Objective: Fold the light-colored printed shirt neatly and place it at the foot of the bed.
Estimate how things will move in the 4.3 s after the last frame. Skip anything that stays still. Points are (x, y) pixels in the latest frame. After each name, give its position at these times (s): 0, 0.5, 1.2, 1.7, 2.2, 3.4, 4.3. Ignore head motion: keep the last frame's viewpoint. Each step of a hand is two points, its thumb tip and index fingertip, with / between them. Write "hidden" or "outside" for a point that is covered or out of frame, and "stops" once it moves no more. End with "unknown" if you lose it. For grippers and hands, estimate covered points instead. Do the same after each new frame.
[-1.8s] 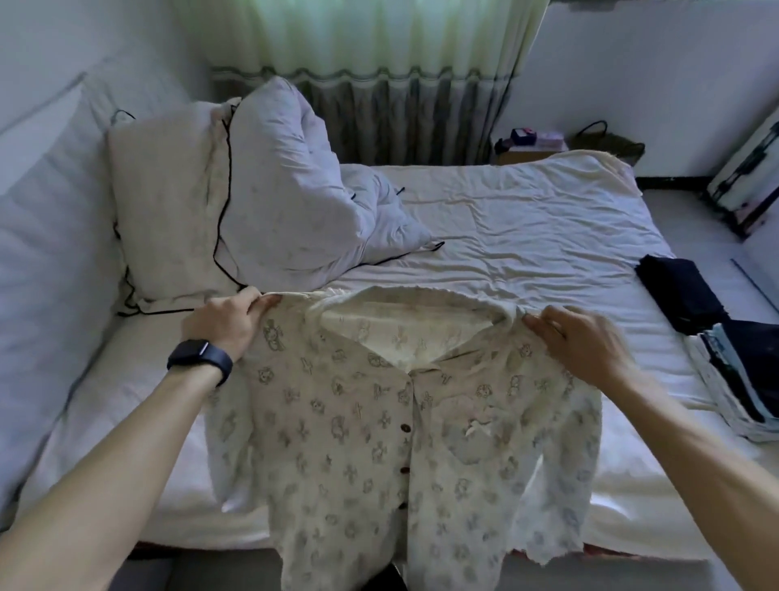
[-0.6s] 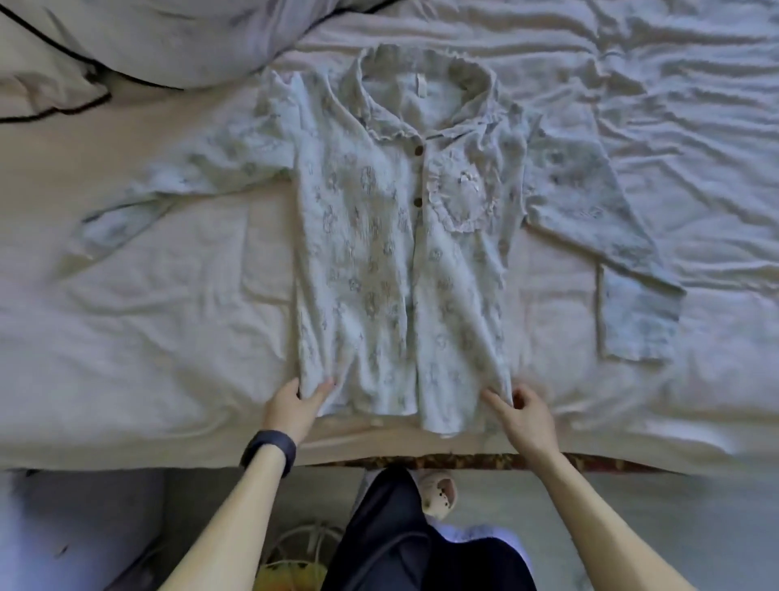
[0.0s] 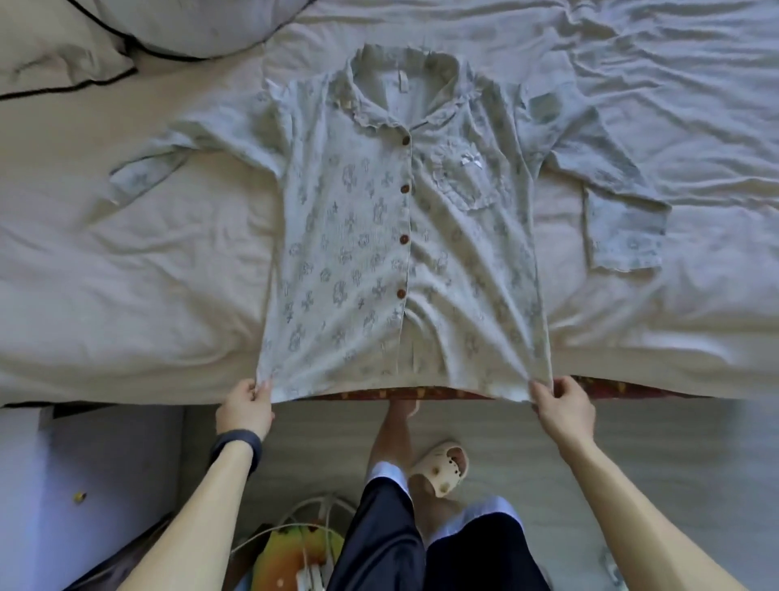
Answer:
light printed button-up shirt: (405, 232) (405, 229) (407, 230) (404, 229) (403, 226) (561, 106) (628, 90)
left hand: (263, 377)/(264, 393) (396, 383)/(391, 357) (389, 361)/(390, 350) (404, 273)/(390, 236) (538, 177)/(540, 135) (672, 119)/(659, 118) (738, 138)/(734, 119)
right hand: (535, 382)/(536, 392) (421, 390)/(426, 366) (444, 365)/(444, 360) (467, 276)/(485, 245) (623, 219)/(653, 209) outside outside

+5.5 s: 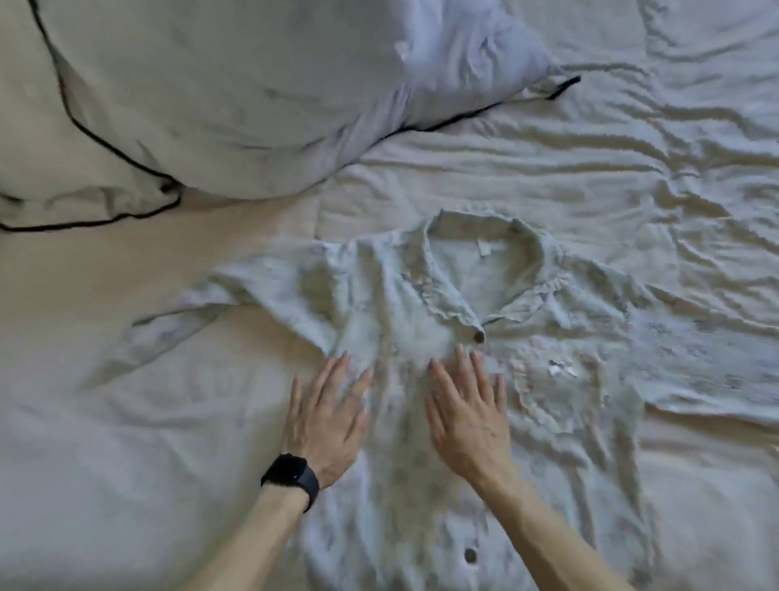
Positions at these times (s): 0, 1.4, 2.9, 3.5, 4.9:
light printed button-up shirt: (469, 457) (369, 378) (203, 390) (272, 375) (491, 450)
left hand: (362, 413)/(369, 368) (19, 335)/(5, 352) (23, 343)/(43, 358) (29, 329)/(30, 344) (382, 470)/(378, 425)
right hand: (432, 396)/(437, 367) (215, 339)/(235, 321) (49, 305)/(50, 310) (205, 331)/(227, 299) (616, 579)/(625, 572)

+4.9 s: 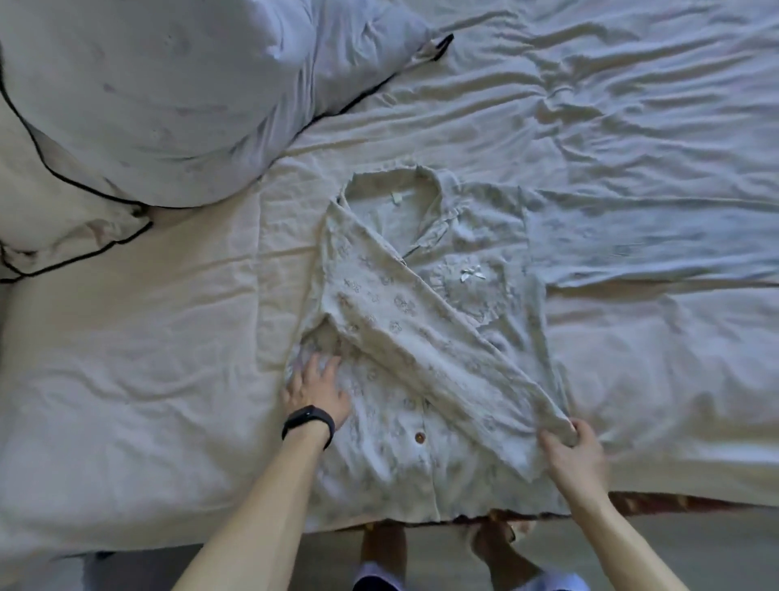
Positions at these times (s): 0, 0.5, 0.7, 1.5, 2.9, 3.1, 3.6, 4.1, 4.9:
light printed button-up shirt: (426, 353) (419, 353) (396, 346) (349, 328) (407, 335) (421, 331) (469, 303) (510, 276) (408, 347)
left hand: (341, 388)/(335, 357) (316, 314)/(312, 297) (277, 315)/(282, 306) (268, 295)/(279, 305) (367, 304)/(363, 272) (402, 300)/(392, 265) (666, 251)/(666, 220) (717, 236)/(686, 204) (326, 431)/(332, 424)
right hand: (541, 429)/(552, 424) (443, 333)/(462, 311) (339, 253)/(361, 237) (282, 223)/(295, 230) (418, 392)/(438, 356) (476, 358)/(482, 335) outside outside (465, 442)/(472, 400)

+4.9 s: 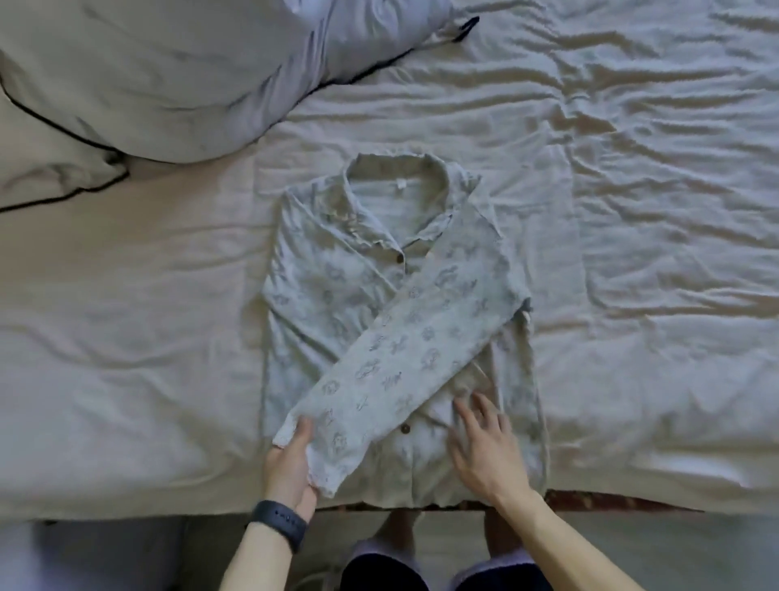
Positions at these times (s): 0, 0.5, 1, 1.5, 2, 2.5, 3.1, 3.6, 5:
light printed button-up shirt: (402, 341) (402, 335) (423, 319) (443, 307) (429, 307) (403, 313) (399, 317) (395, 334) (404, 418)
left hand: (313, 419)/(319, 412) (363, 335)/(354, 318) (471, 216)/(457, 218) (507, 206)/(502, 203) (513, 197)/(501, 189) (424, 356)/(415, 320) (393, 397)/(383, 351) (318, 464)/(283, 425) (230, 563)/(226, 540)
right hand: (447, 438)/(456, 397) (485, 337)/(494, 335) (511, 295)/(511, 302) (529, 285)/(520, 294) (533, 286)/(525, 299) (452, 247)/(477, 214) (402, 368)/(416, 319) (439, 455)/(462, 408) (584, 574)/(581, 567)

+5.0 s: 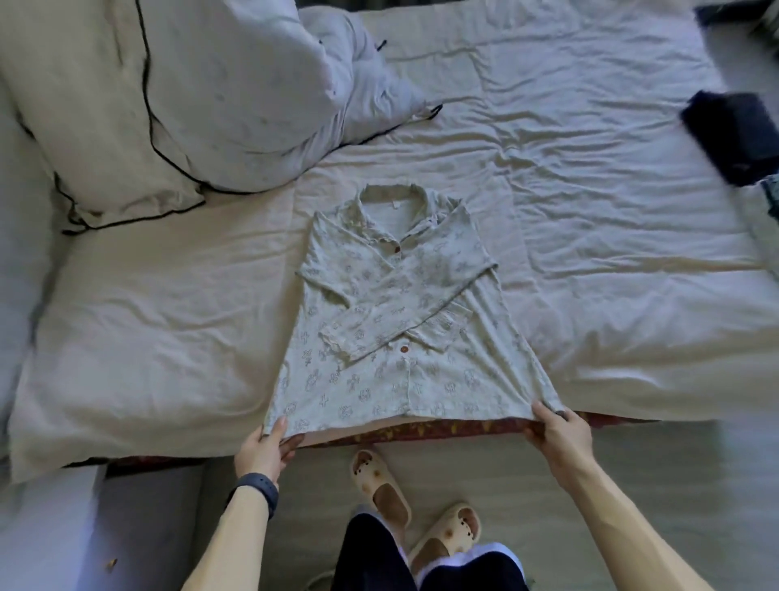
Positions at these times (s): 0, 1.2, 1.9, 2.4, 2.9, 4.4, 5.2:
light printed button-up shirt: (404, 311) (391, 280) (399, 262) stops
left hand: (286, 419)/(278, 418) (290, 292)/(292, 290) (373, 233)/(362, 214) (368, 248)/(369, 243) (380, 247)/(375, 242) (324, 218)/(321, 224) (390, 219)/(388, 210)
right hand: (532, 405)/(530, 402) (511, 296)/(512, 290) (419, 230)/(435, 209) (410, 240)/(424, 237) (400, 241)/(412, 238) (466, 223)/(469, 226) (407, 219)/(408, 208)

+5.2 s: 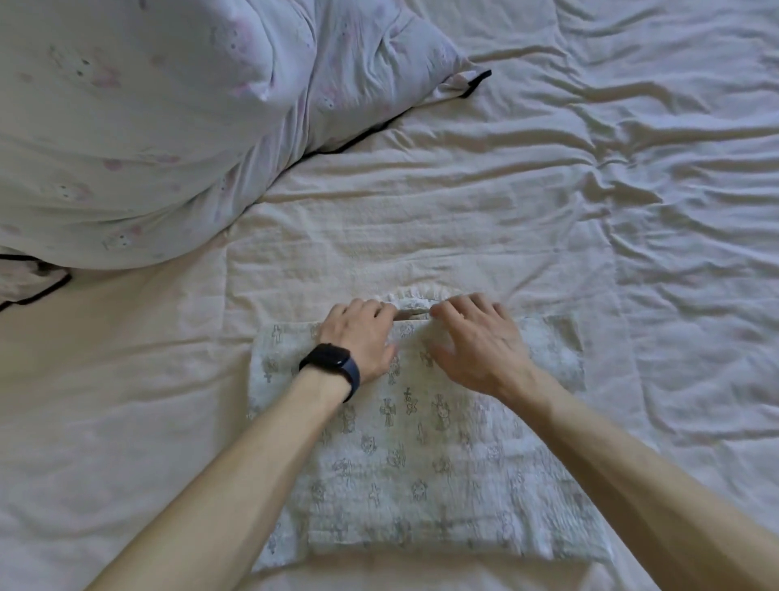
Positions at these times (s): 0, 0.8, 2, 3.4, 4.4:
left hand: (400, 334)/(396, 306) (392, 324)/(381, 294) (326, 316)/(299, 339) (290, 331)/(284, 330) (364, 378)/(346, 335)
right hand: (431, 341)/(433, 309) (438, 321)/(439, 300) (508, 303)/(517, 329) (479, 315)/(483, 321) (472, 350)/(484, 308)

